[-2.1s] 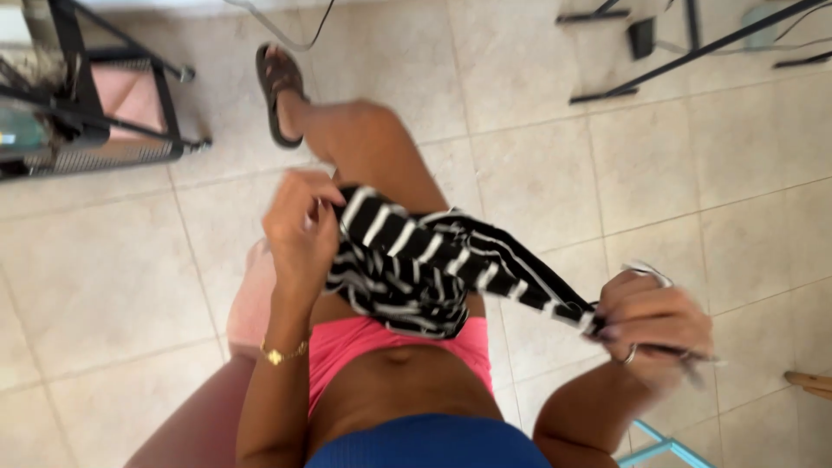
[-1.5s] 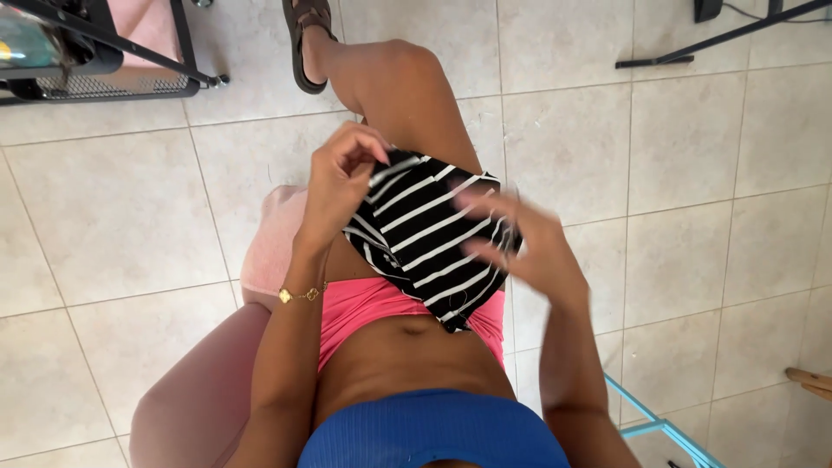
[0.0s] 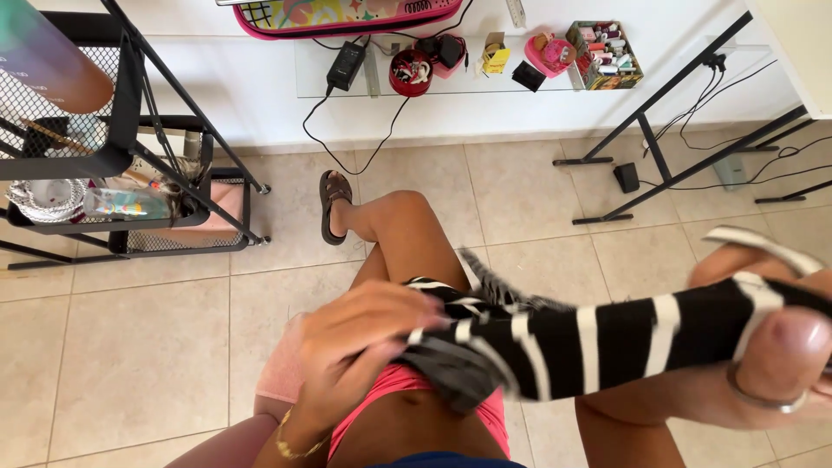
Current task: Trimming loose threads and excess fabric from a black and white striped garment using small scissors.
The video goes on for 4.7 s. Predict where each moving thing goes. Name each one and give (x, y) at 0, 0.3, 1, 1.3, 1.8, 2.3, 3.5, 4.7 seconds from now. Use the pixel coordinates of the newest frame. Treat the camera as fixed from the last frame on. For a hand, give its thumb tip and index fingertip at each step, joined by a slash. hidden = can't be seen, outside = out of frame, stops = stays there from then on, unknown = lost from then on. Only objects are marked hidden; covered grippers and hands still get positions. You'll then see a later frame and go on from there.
black and white striped garment: (546, 341) (461, 363) (431, 312) (430, 292) (425, 279) (420, 283) (426, 296) (420, 287)
small metal scissors: (770, 390) (604, 314) (483, 257) (473, 234) (467, 231) (456, 236) (482, 229) (442, 248)
left hand: (399, 330)/(431, 324) (403, 355)/(414, 330) (445, 271)/(447, 242) (426, 244)/(427, 244) (413, 235)/(419, 232) (413, 231)/(424, 230) (417, 254)/(417, 252) (406, 246)/(423, 249)
right hand: (808, 316)/(776, 313) (583, 284)/(596, 279) (452, 262)/(459, 258) (447, 232)/(452, 233) (444, 225)/(449, 219) (426, 229)/(434, 231) (473, 219)/(475, 220) (411, 244)/(423, 244)

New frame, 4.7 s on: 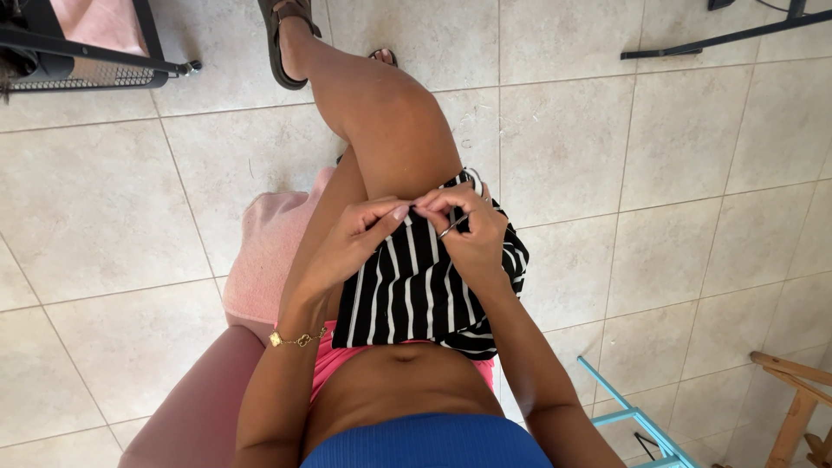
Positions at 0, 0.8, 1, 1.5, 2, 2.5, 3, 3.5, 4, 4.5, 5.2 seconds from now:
black and white striped garment: (422, 283) (431, 283) (425, 288) (432, 278) (421, 281) (431, 295) (426, 276) (437, 269) (431, 283) (432, 290) (441, 259)
small metal scissors: (459, 218) (496, 210) (468, 218) (515, 203) (469, 221) (472, 232) (473, 270) (591, 190) (495, 213) (489, 222) (446, 287)
left hand: (404, 209)/(430, 214) (410, 205)/(435, 217) (413, 213)/(433, 217) (407, 236)/(398, 234) (411, 214)/(394, 195) (416, 205)/(425, 203) (387, 195)/(393, 174) (378, 201)/(379, 148) (412, 253)/(403, 197) (399, 234)/(402, 213) (392, 199)/(380, 184)
right hand: (411, 203)/(431, 210) (463, 183)/(481, 160) (427, 214)/(438, 182) (474, 190)/(486, 171) (413, 206)/(432, 197) (426, 202)/(441, 209) (421, 239)/(442, 236) (555, 166)/(582, 162) (440, 220)/(459, 206) (442, 231)/(452, 216) (431, 324)/(403, 276)

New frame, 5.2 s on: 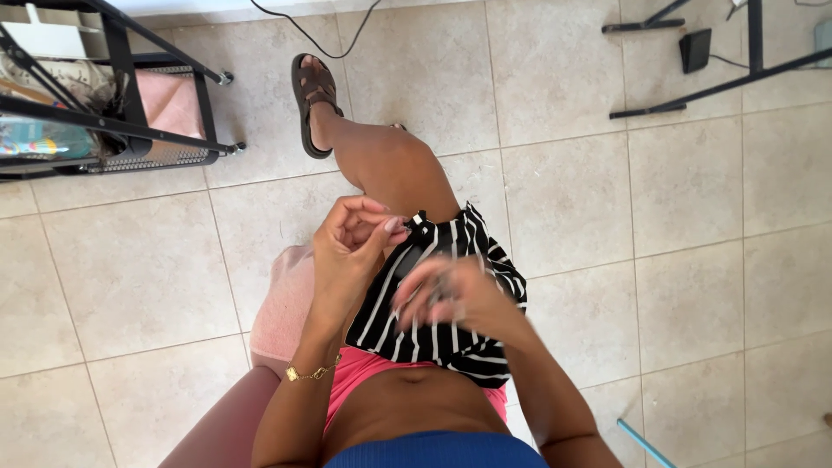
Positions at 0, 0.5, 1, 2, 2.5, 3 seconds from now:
black and white striped garment: (442, 279) (454, 289) (448, 304) (438, 275) stops
small metal scissors: (439, 289) (419, 272) (417, 261) (585, 275) (563, 267) (545, 261)
left hand: (394, 222)/(384, 211) (398, 228)/(376, 209) (394, 228)/(369, 234) (580, 258)/(590, 245) (499, 269)/(496, 275) (470, 214)/(461, 199)
right hand: (426, 316)/(405, 285) (398, 296)/(391, 309) (392, 281)/(394, 294) (557, 270)/(621, 223) (500, 277)/(524, 227) (534, 275)/(537, 257)

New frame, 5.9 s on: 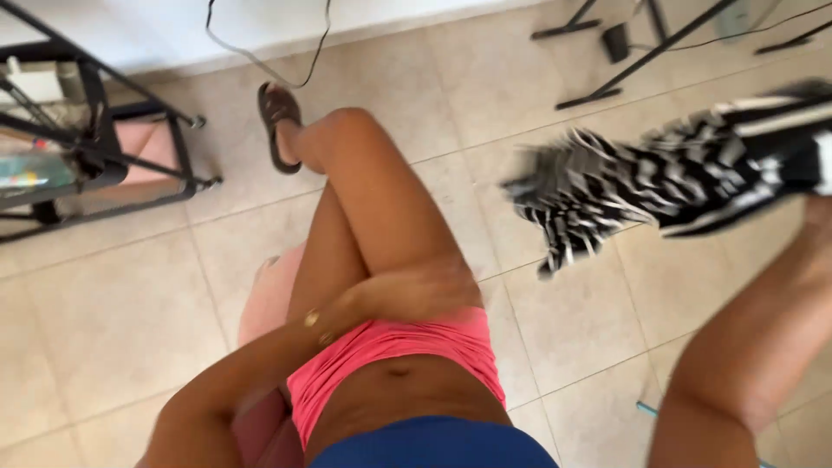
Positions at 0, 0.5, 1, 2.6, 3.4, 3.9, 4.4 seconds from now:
black and white striped garment: hidden hidden hidden outside outside (704, 19) (523, 133)
small metal scissors: hidden hidden hidden outside outside outside (784, 55)
left hand: (434, 288)/(461, 273) (342, 256)/(336, 229) (342, 223)/(344, 211) outside outside outside (571, 32)/(590, 21)

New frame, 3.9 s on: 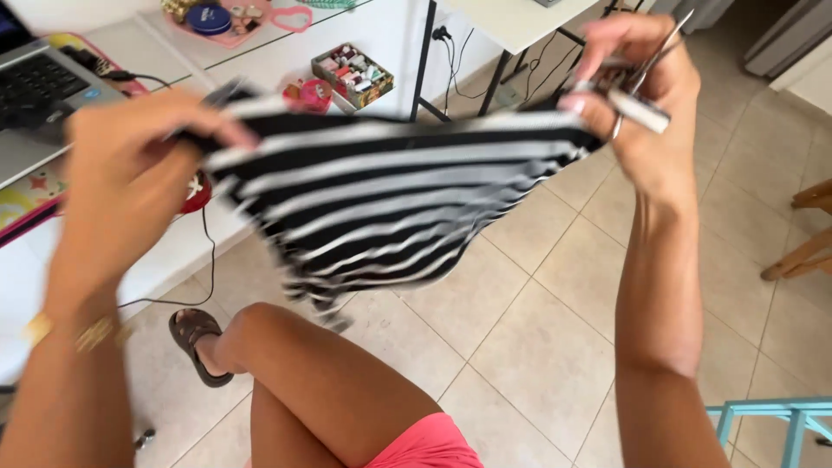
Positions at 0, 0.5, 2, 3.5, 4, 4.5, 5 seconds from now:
black and white striped garment: (397, 189) (336, 290) (305, 409) (279, 373) stops
small metal scissors: (643, 74) (405, 218) (391, 358) (332, 387) (352, 366) (351, 359) (356, 360)
left hand: (175, 158)/(244, 150) (311, 242)/(324, 227) (209, 437)/(180, 414) (306, 412)/(290, 386) (287, 416)/(274, 413) (317, 407)/(303, 418) (298, 410)/(310, 412)
right hand: (559, 94)/(598, 36) (351, 257)/(348, 185) (365, 377)/(366, 364) (304, 401)/(316, 378) (326, 386)/(326, 378) (323, 379)/(326, 373) (324, 394)/(327, 378)

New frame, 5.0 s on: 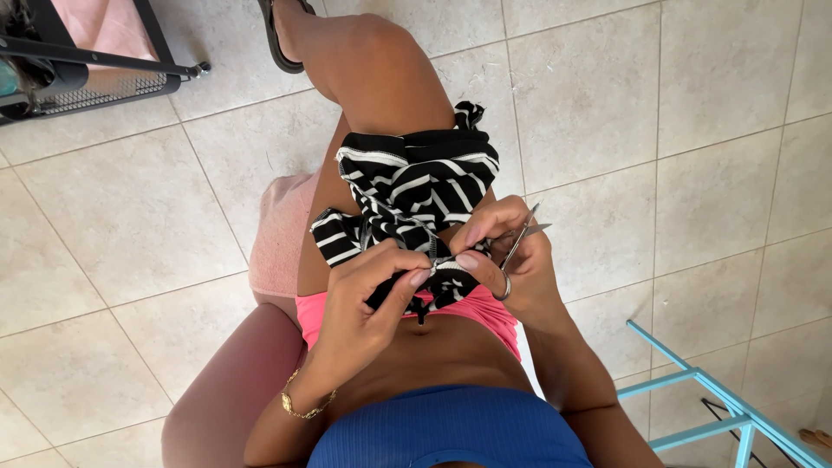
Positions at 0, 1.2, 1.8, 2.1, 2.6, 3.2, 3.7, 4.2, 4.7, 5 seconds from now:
small metal scissors: (516, 244) (499, 291) (466, 304) (467, 303) (469, 311) (471, 314) (476, 314) (471, 311) (497, 285) (497, 284)
left hand: (420, 266)/(433, 277) (405, 258)/(423, 259) (410, 264)/(439, 268) (402, 266)/(435, 274) (423, 270)/(446, 277) (424, 276)/(447, 287) (415, 277)/(443, 282) (418, 269)/(441, 280) (426, 274)/(432, 273) (429, 273)/(430, 269)
right hand: (453, 256)/(464, 235) (463, 356)/(471, 277) (455, 367)/(427, 305) (455, 359)/(428, 305) (437, 357)/(432, 307) (448, 365)/(436, 322) (464, 370)/(430, 321) (442, 354)/(434, 316) (446, 283)/(458, 270) (457, 256)/(472, 261)

